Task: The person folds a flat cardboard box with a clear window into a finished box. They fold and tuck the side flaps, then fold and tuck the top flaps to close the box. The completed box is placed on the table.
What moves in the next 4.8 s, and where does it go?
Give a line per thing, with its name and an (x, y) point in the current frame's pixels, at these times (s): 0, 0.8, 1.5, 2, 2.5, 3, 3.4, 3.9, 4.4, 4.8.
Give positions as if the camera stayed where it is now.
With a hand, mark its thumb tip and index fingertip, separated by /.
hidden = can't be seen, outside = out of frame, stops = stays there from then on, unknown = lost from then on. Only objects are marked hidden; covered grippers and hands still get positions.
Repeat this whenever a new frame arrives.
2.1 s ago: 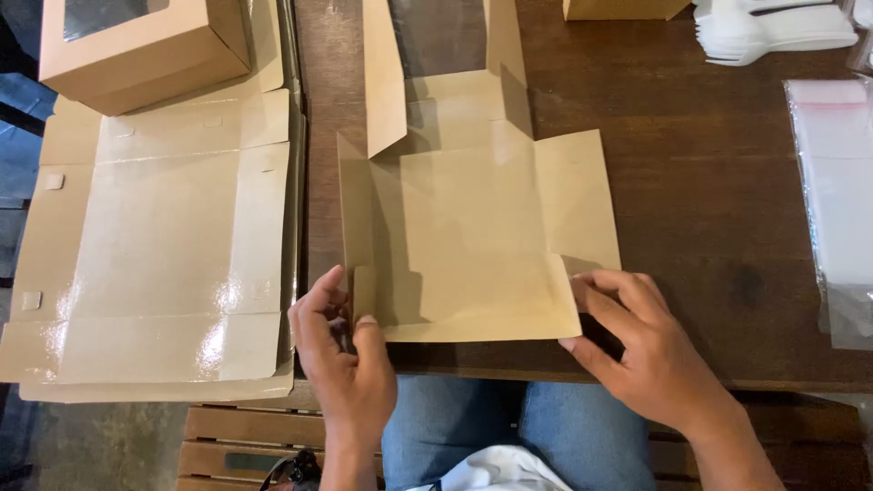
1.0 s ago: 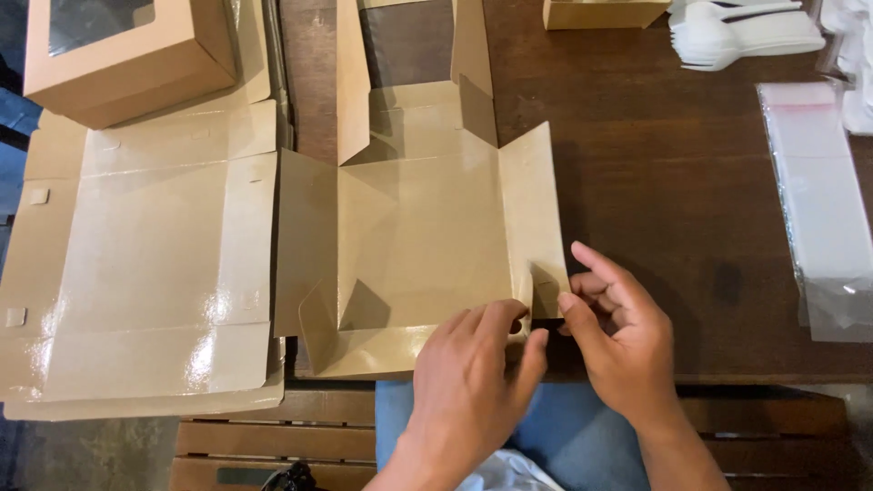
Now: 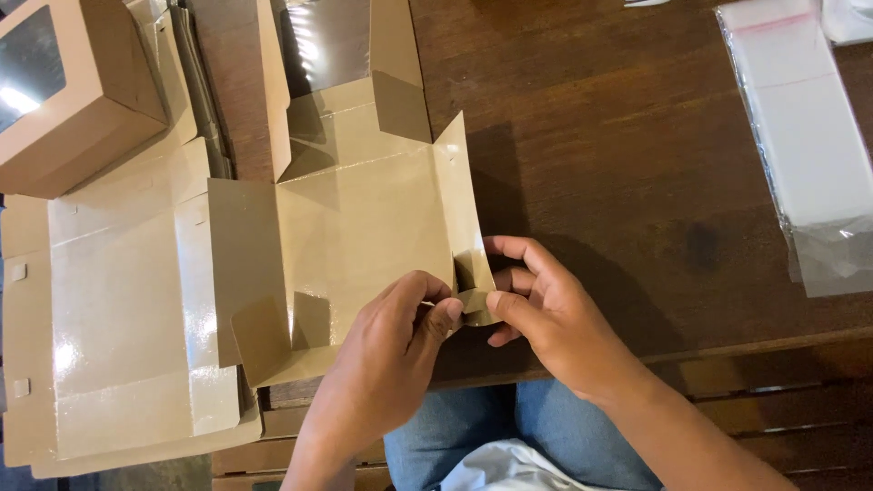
left hand: (452, 302)/(444, 323) (447, 301)/(440, 329) (436, 304)/(437, 296) (438, 300)/(437, 316) (434, 297)/(436, 309) (434, 296)/(435, 312) (444, 308)/(442, 307) (465, 333)/(452, 328) (493, 367)/(471, 312) (498, 391)/(465, 317)
right hand: (488, 296)/(477, 247) (474, 303)/(475, 257) (465, 301)/(475, 284) (470, 297)/(472, 303) (475, 308)/(476, 314) (473, 303)/(469, 323) (460, 312)/(471, 331) (502, 335)/(452, 311) (490, 301)/(483, 277) (481, 308)/(476, 281)

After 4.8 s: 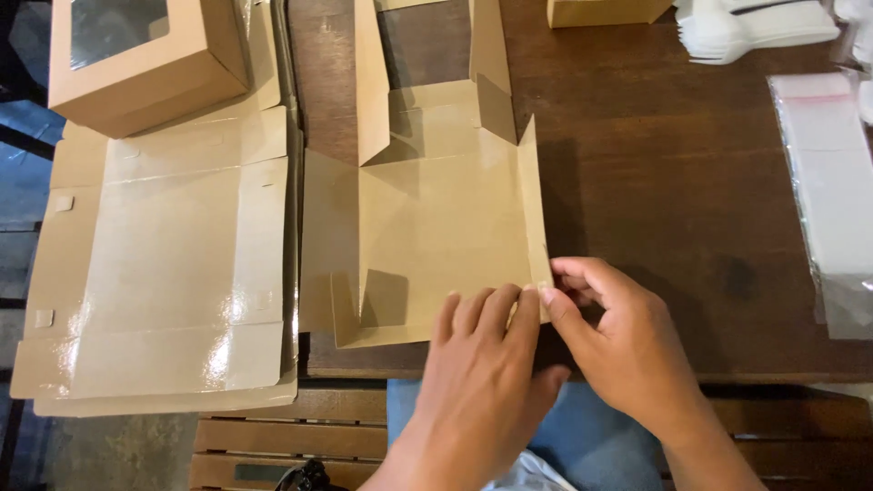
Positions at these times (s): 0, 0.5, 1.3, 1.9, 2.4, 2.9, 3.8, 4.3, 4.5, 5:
brown cardboard box with clear window: (439, 185) (465, 188) (471, 194) (474, 190) (475, 190) (476, 188) (479, 186) (483, 183) (479, 185) (494, 181)
left hand: (555, 375)/(536, 300) (372, 373)/(381, 325) (430, 349)/(442, 364) (457, 345)/(467, 362) (464, 339)/(448, 377) (462, 336)/(460, 371) (476, 329)/(474, 352) (456, 340)/(479, 337) (451, 348)/(480, 307) (485, 330)/(501, 339)
right hand: (551, 294)/(545, 271) (635, 272)/(614, 226) (478, 349)/(488, 358) (504, 329)/(515, 340) (506, 330)/(515, 339) (508, 328)/(514, 334) (501, 328)/(498, 311) (511, 319)/(510, 326) (517, 313)/(519, 329) (495, 318)/(509, 336)

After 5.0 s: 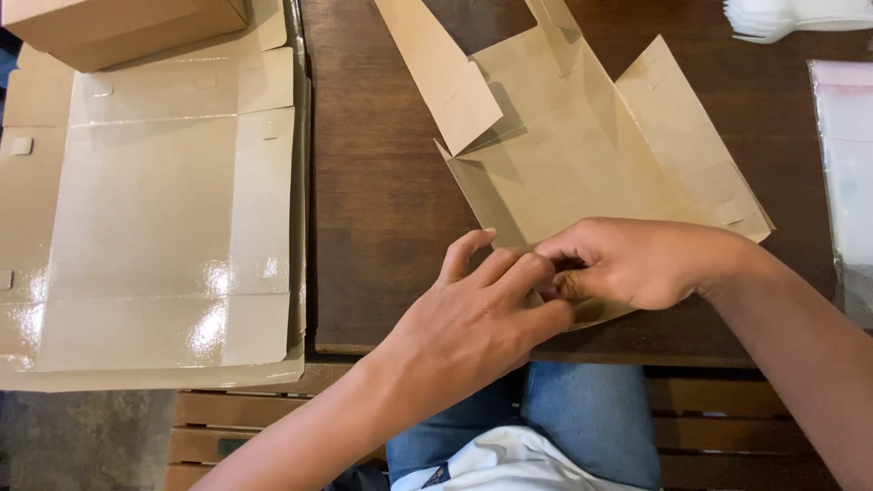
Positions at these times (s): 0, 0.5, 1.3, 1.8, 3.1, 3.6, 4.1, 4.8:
brown cardboard box with clear window: (548, 147) (562, 143) (570, 143) (569, 141) (559, 175) (568, 201) (611, 221) (553, 229)
left hand: (533, 309)/(552, 319) (550, 317)/(558, 328) (546, 305)/(556, 322) (556, 305)/(530, 326) (554, 339)/(547, 363) (553, 437)/(651, 326) (413, 162)/(447, 156) (359, 300)/(376, 289)
right hand: (534, 297)/(547, 316) (539, 292)/(568, 308) (578, 288)/(579, 302) (637, 289)/(622, 280) (753, 254)/(744, 249) (790, 245)/(782, 220) (839, 238)/(828, 220) (761, 112)/(743, 98)

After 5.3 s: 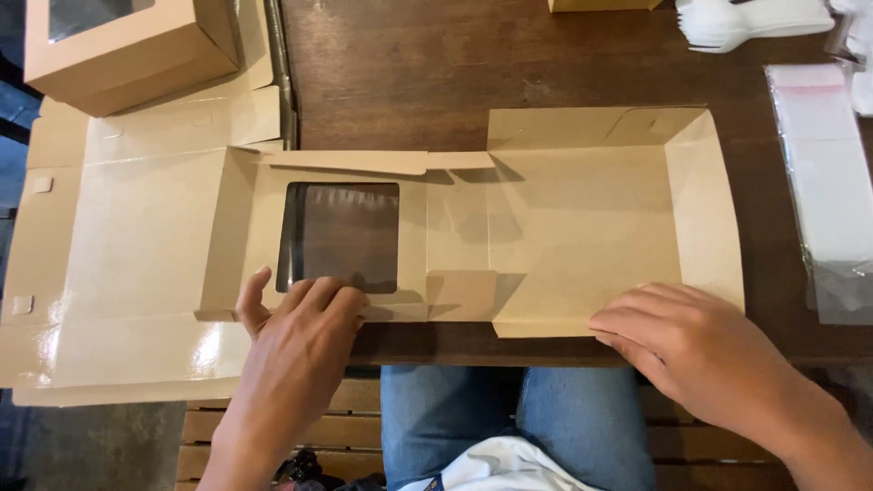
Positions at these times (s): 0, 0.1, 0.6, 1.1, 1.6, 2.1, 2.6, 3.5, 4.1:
brown cardboard box with clear window: (511, 232) (509, 229) (529, 185) (550, 182) (551, 192) (567, 191) (587, 201) (626, 208) (627, 209)
left hand: (336, 317)/(353, 325) (301, 338)/(359, 316) (476, 347)/(538, 282) (474, 312)/(565, 278) (507, 292)/(499, 290) (474, 307)/(454, 314) (509, 273)/(492, 238) (532, 287)/(498, 294) (519, 304)/(531, 317)
right hand: (606, 343)/(596, 332) (602, 340)/(589, 329) (578, 312)/(552, 245) (522, 258)/(494, 256) (532, 348)/(509, 289) (542, 304)/(520, 293) (544, 289)/(571, 334) (553, 301)/(521, 298) (562, 295)/(558, 311)

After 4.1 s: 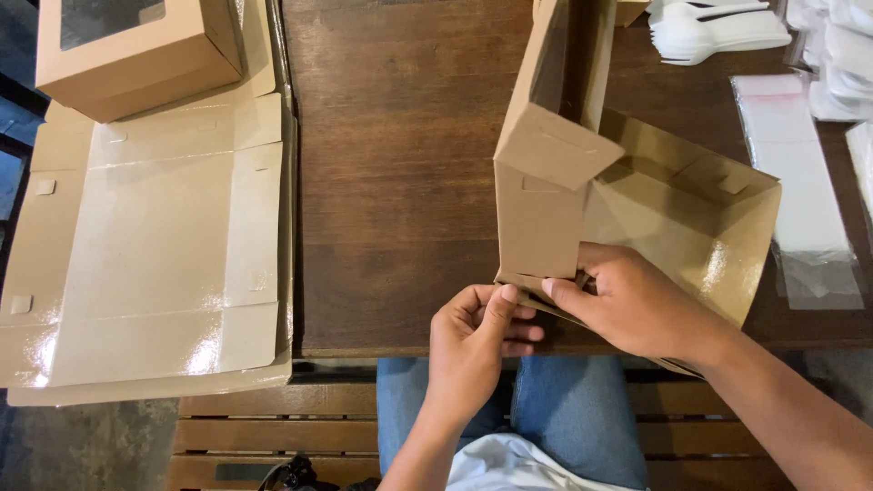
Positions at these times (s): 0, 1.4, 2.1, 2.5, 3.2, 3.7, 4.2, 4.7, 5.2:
brown cardboard box with clear window: (607, 198) (607, 195) (616, 197) (616, 195) (627, 195) (626, 195) (616, 196) (604, 198) (604, 200)
left hand: (510, 289)/(521, 303) (515, 297)/(523, 315) (517, 297)/(520, 323) (500, 284)/(493, 315) (508, 301)/(495, 266) (505, 298)/(490, 265) (501, 312)/(508, 333) (508, 299)/(509, 333) (508, 323)/(510, 337)
right hand: (550, 279)/(546, 295) (541, 287)/(553, 299) (536, 289)/(544, 315) (531, 291)/(505, 286) (530, 279)/(507, 289) (511, 275)/(511, 292) (533, 291)/(530, 300) (529, 291)/(515, 310) (528, 293)/(526, 311)

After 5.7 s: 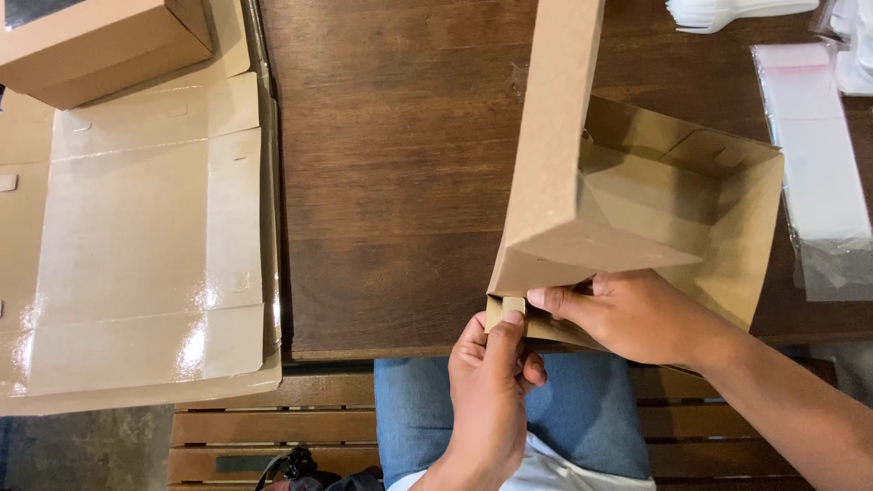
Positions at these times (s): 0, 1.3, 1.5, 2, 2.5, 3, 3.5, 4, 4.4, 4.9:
brown cardboard box with clear window: (614, 191) (600, 191) (604, 192) (602, 192) (613, 193) (604, 193) (617, 197) (612, 230) (556, 238) (558, 233)
left hand: (512, 315)/(511, 334) (516, 304)/(507, 333) (513, 313)/(517, 321) (513, 317)/(518, 329) (503, 314)/(530, 324) (509, 324)/(523, 305) (504, 322)/(493, 308) (468, 306)/(451, 276) (451, 290)/(416, 253) (439, 255)/(423, 255)
right hand: (537, 292)/(554, 321) (532, 293)/(516, 297) (535, 293)/(517, 292) (535, 302)/(533, 308) (541, 325)/(530, 299) (538, 320)/(532, 299) (556, 329)/(581, 354) (503, 304)/(471, 276) (441, 263)/(432, 267) (454, 248)/(430, 252)

